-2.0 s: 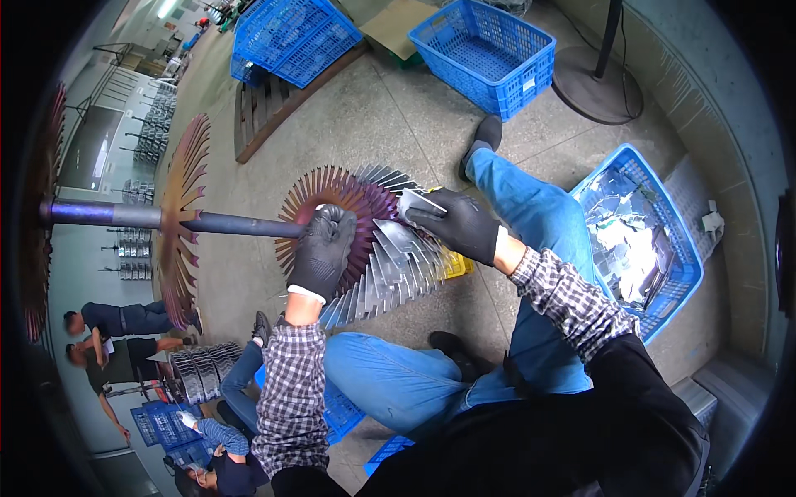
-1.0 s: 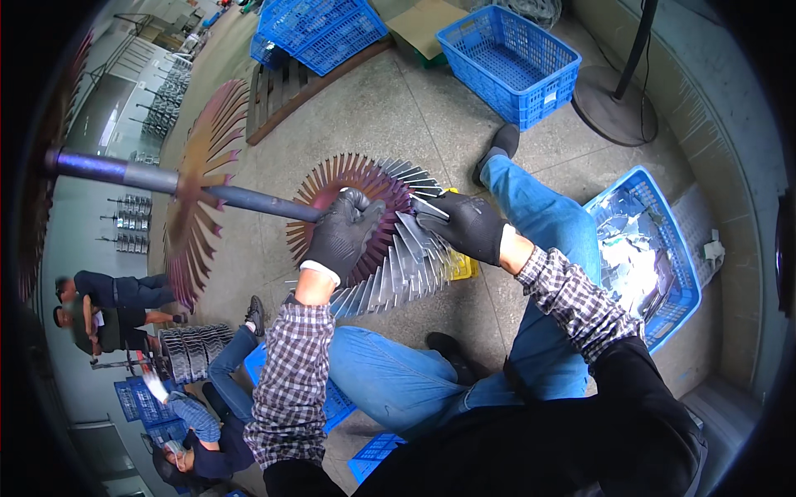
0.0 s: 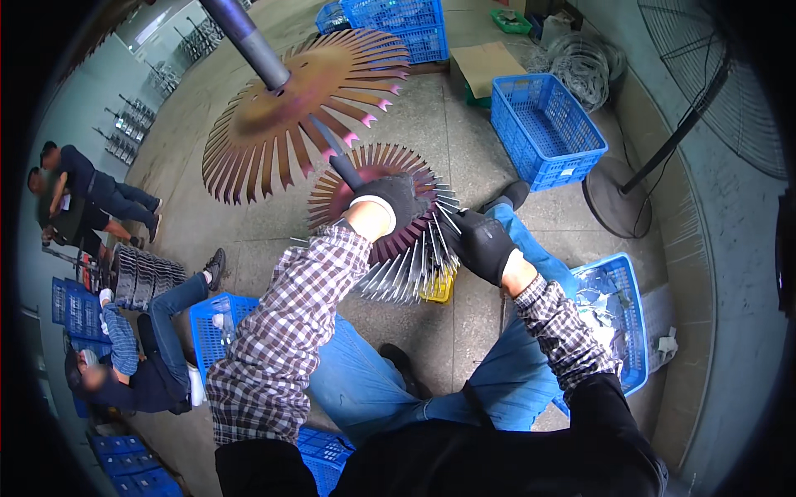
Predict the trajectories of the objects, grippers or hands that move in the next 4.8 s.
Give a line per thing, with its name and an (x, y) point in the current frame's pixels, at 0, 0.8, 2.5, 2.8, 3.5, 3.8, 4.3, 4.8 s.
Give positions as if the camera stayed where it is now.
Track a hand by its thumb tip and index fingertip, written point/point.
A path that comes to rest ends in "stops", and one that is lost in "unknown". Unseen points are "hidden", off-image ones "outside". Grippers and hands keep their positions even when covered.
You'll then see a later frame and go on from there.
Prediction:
flat silver metal plate: (448, 221) (468, 221) hidden hidden hidden hidden hidden hidden
flat silver metal plate: hidden hidden hidden hidden hidden (570, 317) (598, 332) (471, 320)
left hand: (425, 208)/(411, 202) (453, 204)/(444, 200) (426, 205)/(419, 202) (410, 221)/(420, 220) (382, 198)/(378, 200) (386, 197)/(377, 202) (380, 196)/(378, 201) (449, 313)/(467, 298)
right hand: (451, 235)/(451, 221) (479, 239)/(467, 221) (539, 284)/(538, 273) (553, 333)/(557, 320) (565, 327)/(562, 336) (564, 323)/(565, 329) (600, 331)/(592, 331) (511, 316)/(493, 317)

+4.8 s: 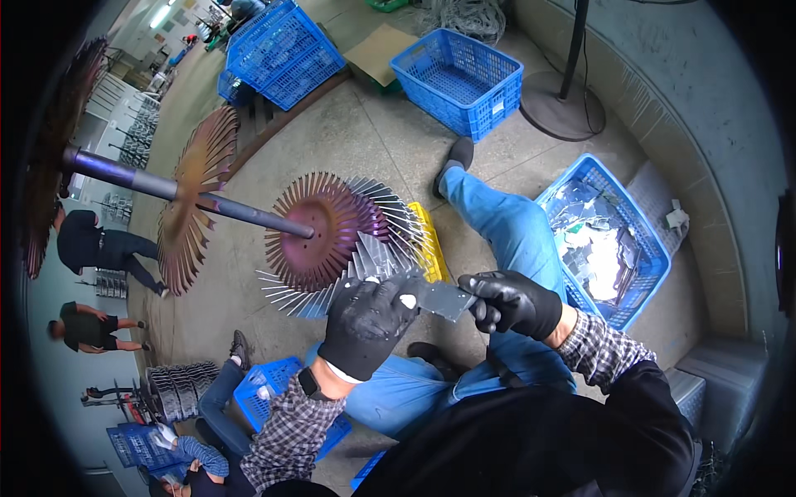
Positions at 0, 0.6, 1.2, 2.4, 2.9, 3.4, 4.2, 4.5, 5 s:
flat silver metal plate: (442, 299) (430, 229) (396, 232) (391, 232) (391, 233) hidden hidden hidden hidden
left hand: (416, 303)/(422, 282) (340, 240)/(340, 230) (338, 241)/(332, 236) (362, 220)/(346, 224) (368, 223)/(350, 224) (363, 232)/(361, 235) (321, 226)/(319, 238) unknown
right hand: (481, 276)/(466, 285) (430, 249)/(431, 234) (396, 245)/(395, 237) (392, 245)/(386, 230) (394, 243)/(393, 232) (403, 256)/(396, 239) (575, 244)/(589, 247) (569, 240)/(576, 244) (582, 250)/(584, 257)

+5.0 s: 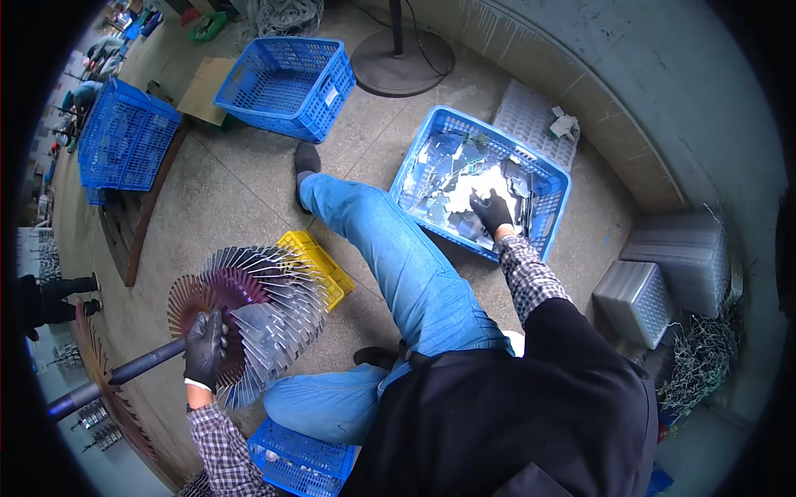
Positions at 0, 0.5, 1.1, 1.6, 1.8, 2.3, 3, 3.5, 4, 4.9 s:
flat silver metal plate: hidden (488, 205) (244, 298) (242, 263) (270, 272) (271, 281) (263, 287) (263, 288) (264, 287) (272, 280)
left hand: (216, 313)/(220, 325) (221, 308)/(225, 318) (226, 315)/(228, 301) (218, 304)/(215, 293) (231, 312)/(230, 311) (234, 314)/(234, 315) (236, 296)/(234, 310) (247, 298)/(251, 283) (250, 290)/(251, 276) (255, 282)/(249, 282)
right hand: (478, 200)/(484, 205) (484, 203)/(485, 208) (277, 313)/(282, 304) (254, 278)/(258, 264) (280, 280)/(285, 272) (279, 289)/(284, 280) (276, 296)/(264, 285) (275, 295)/(268, 287) (275, 296)/(264, 285) (284, 287)/(266, 279)

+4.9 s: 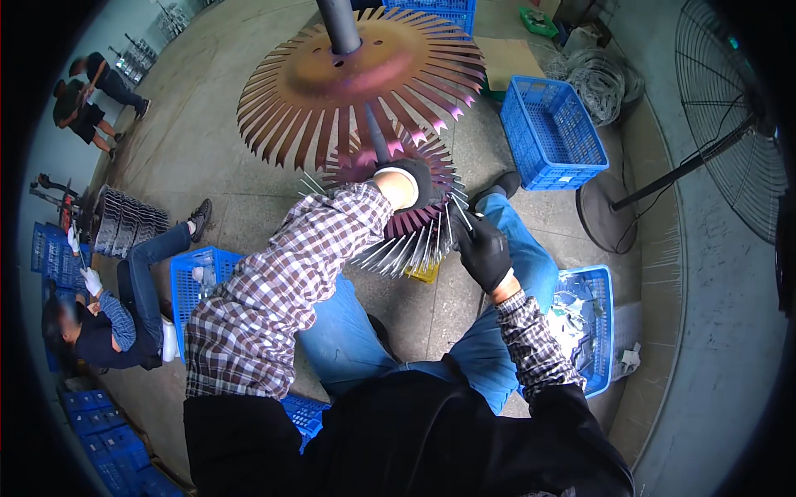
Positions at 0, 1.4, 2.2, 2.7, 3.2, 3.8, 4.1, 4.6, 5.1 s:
flat silver metal plate: hidden hidden (555, 294) (580, 285) (470, 246) (496, 209) (459, 207) (451, 209) (448, 207)
left hand: (428, 195)/(417, 187) (397, 167)/(388, 174) (401, 171)/(387, 181) (401, 168)/(395, 176) (437, 227)/(441, 233) (426, 185)/(426, 192) (413, 187)/(411, 186) (410, 186)/(409, 187) (419, 183)/(410, 186)
right hand: (460, 231)/(459, 210) (561, 289)/(576, 277) (546, 294)/(561, 296) (591, 298)/(580, 297) (495, 288)/(500, 256) (504, 224)/(501, 223) (466, 217)/(468, 220) (458, 220)/(462, 218) (453, 220)/(456, 212)

